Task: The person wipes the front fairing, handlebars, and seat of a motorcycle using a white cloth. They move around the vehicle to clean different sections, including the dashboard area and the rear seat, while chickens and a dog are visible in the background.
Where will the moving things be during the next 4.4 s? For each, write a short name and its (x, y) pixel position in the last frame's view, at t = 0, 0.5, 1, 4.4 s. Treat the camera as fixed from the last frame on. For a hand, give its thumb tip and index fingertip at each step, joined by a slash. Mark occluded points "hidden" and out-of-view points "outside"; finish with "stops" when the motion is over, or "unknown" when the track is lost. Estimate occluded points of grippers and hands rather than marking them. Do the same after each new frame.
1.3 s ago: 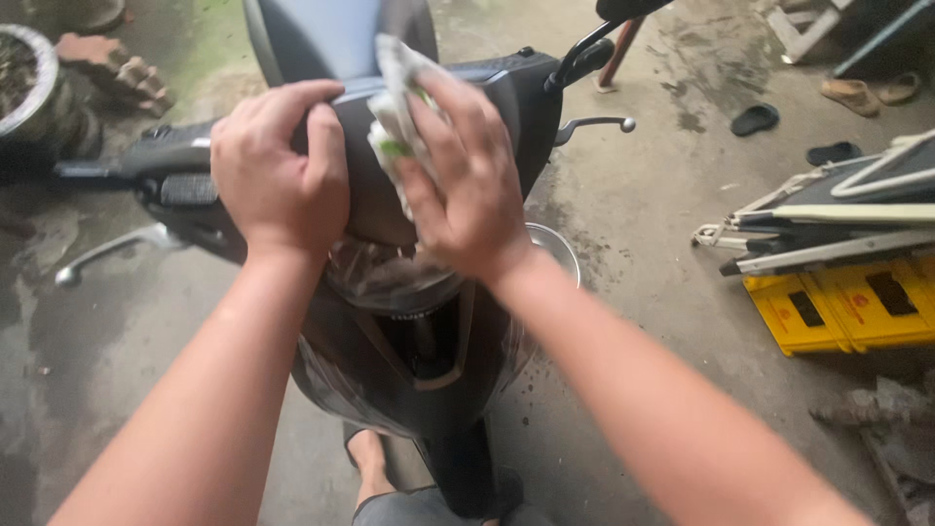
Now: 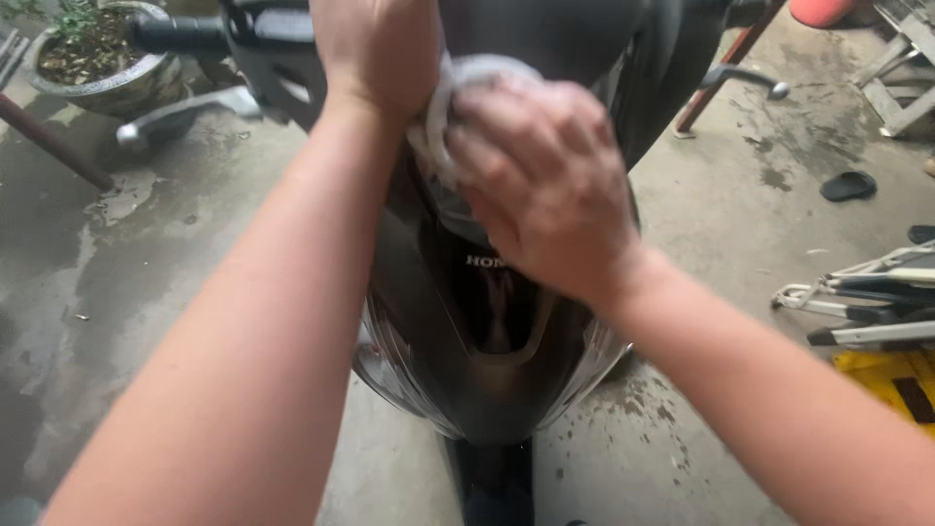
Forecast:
white patterned cloth: (456, 114) (464, 207) (468, 257) (489, 376)
left hand: (416, 7)/(467, 21) (426, 226)/(436, 194) (449, 298)/(443, 260) (432, 260)/(408, 292)
right hand: (457, 179)/(444, 131) (427, 239)/(426, 254) (437, 252)/(447, 261) (472, 398)/(477, 351)

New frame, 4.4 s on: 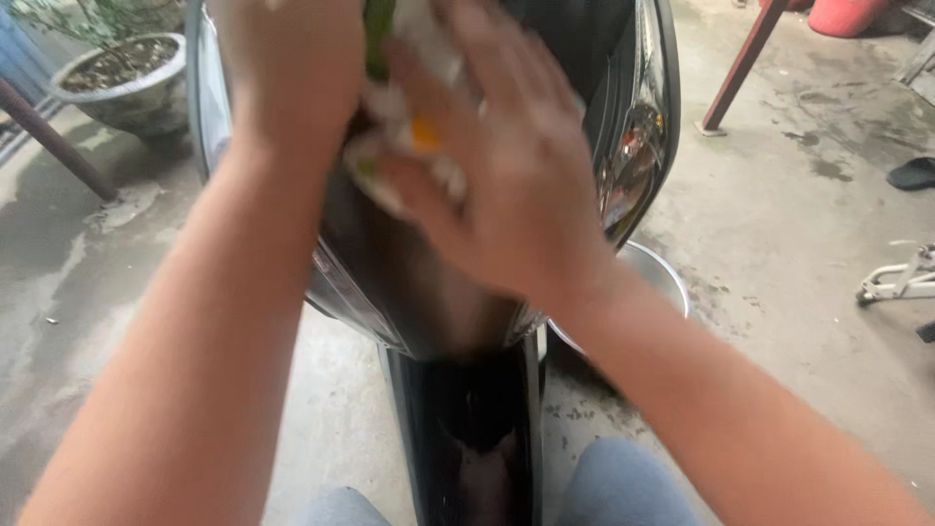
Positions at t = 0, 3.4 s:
white patterned cloth: (412, 117) (459, 173)
left hand: outside outside/(413, 22)
right hand: (383, 161)/(385, 54) (437, 207)/(449, 163)

